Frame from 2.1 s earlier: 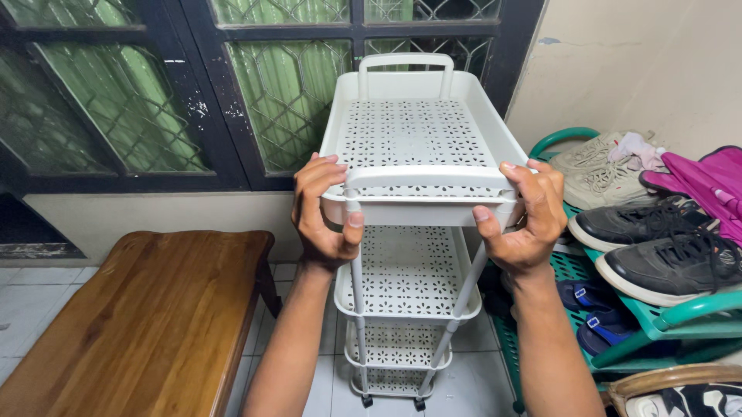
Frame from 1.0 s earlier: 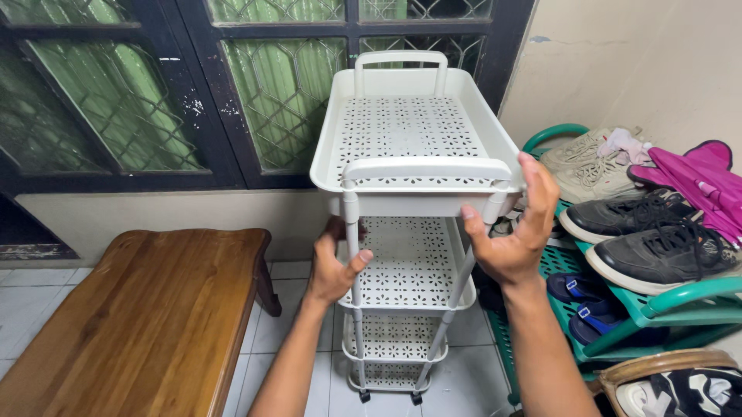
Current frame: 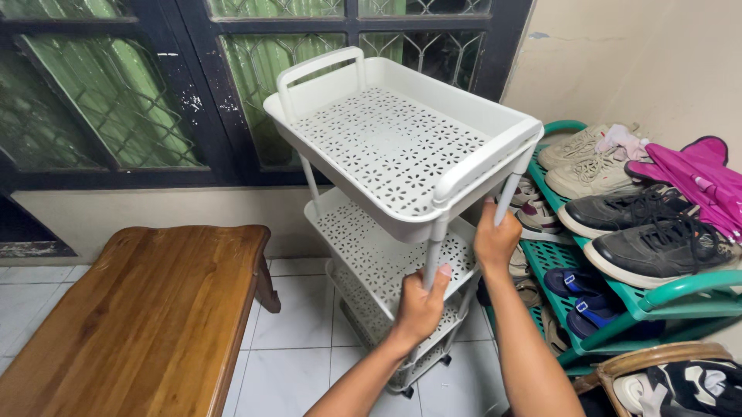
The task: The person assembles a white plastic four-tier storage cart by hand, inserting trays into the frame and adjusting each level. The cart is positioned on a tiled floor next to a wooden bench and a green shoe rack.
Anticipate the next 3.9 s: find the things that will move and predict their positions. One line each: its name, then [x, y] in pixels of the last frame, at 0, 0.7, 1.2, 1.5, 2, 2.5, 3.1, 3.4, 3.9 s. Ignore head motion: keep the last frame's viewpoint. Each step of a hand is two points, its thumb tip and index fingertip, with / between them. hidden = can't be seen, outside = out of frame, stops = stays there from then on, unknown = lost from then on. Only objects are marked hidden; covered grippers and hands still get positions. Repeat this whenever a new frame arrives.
white plastic four-tier storage cart: [397, 214] [415, 210] [413, 209] [412, 205] [409, 208] [404, 206] stops
left hand: [448, 268]/[439, 293] [347, 198]/[318, 179] [339, 217]/[320, 194] [344, 232]/[315, 208] [352, 267]/[306, 249] [323, 223]/[320, 231] [325, 236]/[318, 252] [321, 235]/[314, 251] [319, 232]/[311, 248]
right hand: [490, 200]/[488, 221] [505, 190]/[510, 195] [443, 273]/[439, 274] [470, 259]/[465, 264] [484, 239]/[475, 250] [493, 231]/[486, 241] [506, 225]/[491, 244] [503, 226]/[488, 246] [500, 224]/[488, 245]

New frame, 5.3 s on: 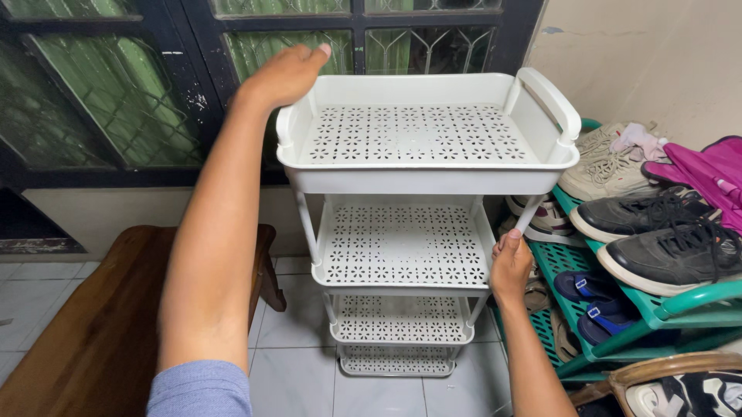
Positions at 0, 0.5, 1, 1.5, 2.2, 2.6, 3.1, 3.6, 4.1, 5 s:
white plastic four-tier storage cart: [412, 211] [414, 208] [411, 218] [413, 213] [413, 213] [411, 209] [417, 228] [407, 195] [408, 204] [410, 200]
left hand: [325, 47]/[310, 57] [319, 80]/[313, 78] [319, 51]/[305, 31] [394, 150]/[356, 170] [497, 154]/[459, 169] [481, 145]/[456, 170] [334, 148]/[325, 161] [330, 129]/[314, 166] [331, 138]/[318, 162] [300, 112]/[305, 115]
right hand: [516, 231]/[500, 251] [519, 233]/[504, 252] [518, 236]/[500, 252] [517, 238]/[502, 253] [514, 237]/[499, 253] [514, 239]/[500, 255] [573, 199]/[598, 176] [547, 158]/[551, 158] [554, 165]/[559, 162] [607, 117]/[541, 123]

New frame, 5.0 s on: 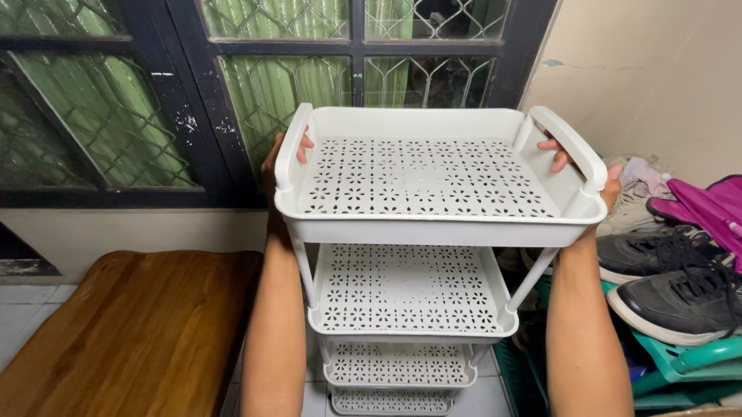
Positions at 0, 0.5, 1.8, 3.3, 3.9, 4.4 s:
left hand: [304, 150]/[309, 153] [272, 154]/[310, 144] [369, 321]/[353, 306] [334, 294]/[328, 264] [379, 289]/[352, 256] [389, 287]/[342, 254]
right hand: [628, 167]/[556, 168] [629, 161]/[553, 167] [515, 288]/[537, 269] [481, 304]/[488, 268] [454, 289]/[474, 263] [452, 279]/[485, 258]

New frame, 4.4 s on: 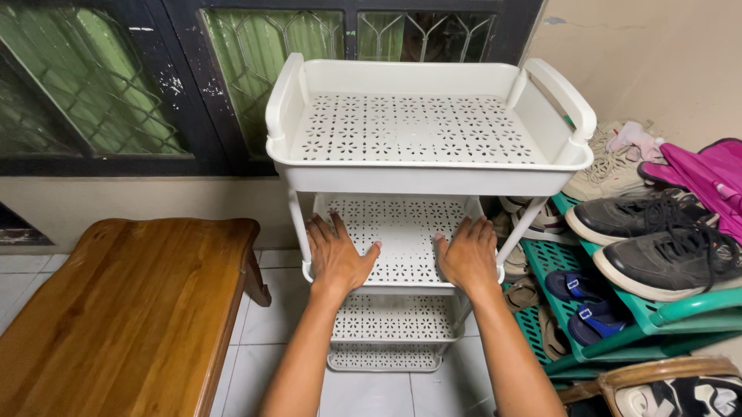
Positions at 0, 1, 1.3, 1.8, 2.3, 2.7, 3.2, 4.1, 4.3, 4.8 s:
white plastic four-tier storage cart: [412, 200] [416, 212] [415, 206] [412, 206] [412, 217] [410, 213] [409, 195] [413, 197] [412, 199] [407, 199]
left hand: [378, 245]/[330, 215] [369, 225]/[324, 200] [368, 224]/[323, 199] [370, 226]/[325, 197] [380, 268]/[342, 233] [367, 284]/[352, 264] [367, 319]/[342, 293] [371, 314]/[341, 291] stops
right hand: [439, 238]/[471, 217] [444, 220]/[475, 202] [441, 215]/[473, 198] [438, 214]/[467, 196] [430, 274]/[451, 250] [447, 284]/[462, 272] [412, 321]/[431, 298] [411, 321]/[430, 298] [412, 310]/[433, 287] [409, 307]/[437, 288]

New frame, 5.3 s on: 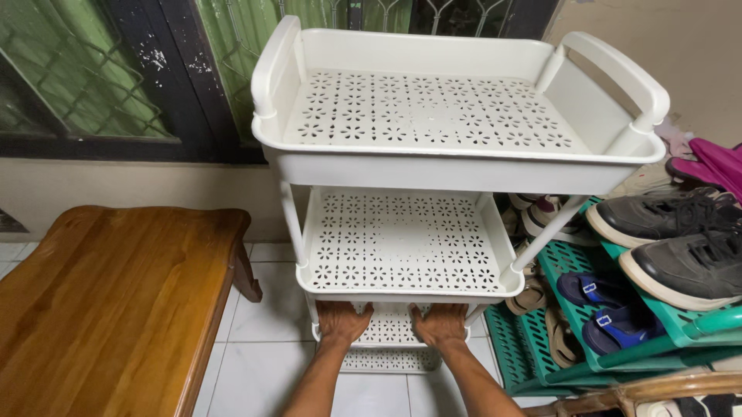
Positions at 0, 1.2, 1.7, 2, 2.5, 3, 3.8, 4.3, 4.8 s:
white plastic four-tier storage cart: [417, 192] [425, 179] [426, 195] [423, 205] [423, 206] [421, 205] [424, 210] [423, 201] [422, 201]
left hand: [372, 306]/[346, 300] [377, 312]/[348, 281] [374, 326]/[354, 317] [374, 308]/[350, 282] [376, 302]/[350, 283] [378, 303]/[350, 286] [378, 308]/[349, 287] [331, 235]/[322, 239] [328, 236]/[320, 244]
right hand: [410, 306]/[442, 286] [409, 321]/[431, 297] [487, 324]/[511, 318] [465, 312]/[499, 289] [463, 308]/[502, 290] [473, 310]/[503, 285] [484, 316]/[522, 291] [499, 248]/[508, 255] [500, 246]/[507, 257]

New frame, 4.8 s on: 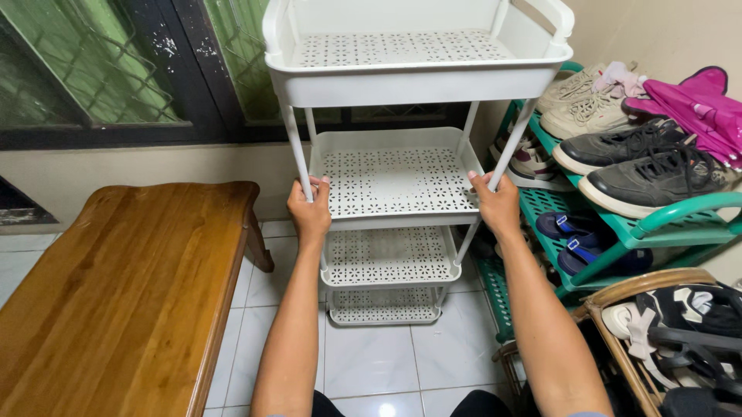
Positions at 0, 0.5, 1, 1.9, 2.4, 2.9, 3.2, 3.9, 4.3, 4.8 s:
left hand: [326, 179]/[320, 187] [317, 140]/[257, 119] [277, 39]/[255, 10] [287, 86]/[252, 55] [308, 142]/[311, 168] [309, 144]/[313, 168] [318, 153]/[314, 171] [292, 184]/[280, 175] [326, 231]/[322, 227] [318, 232]/[318, 235]
right hand: [470, 175]/[478, 186] [531, 97]/[583, 51] [542, 33]/[544, 35] [530, 85]/[564, 56] [495, 120]/[496, 144] [482, 136]/[492, 150] [466, 176]/[474, 178] [463, 177]/[473, 185] [464, 176]/[473, 183] [473, 179]/[485, 171]

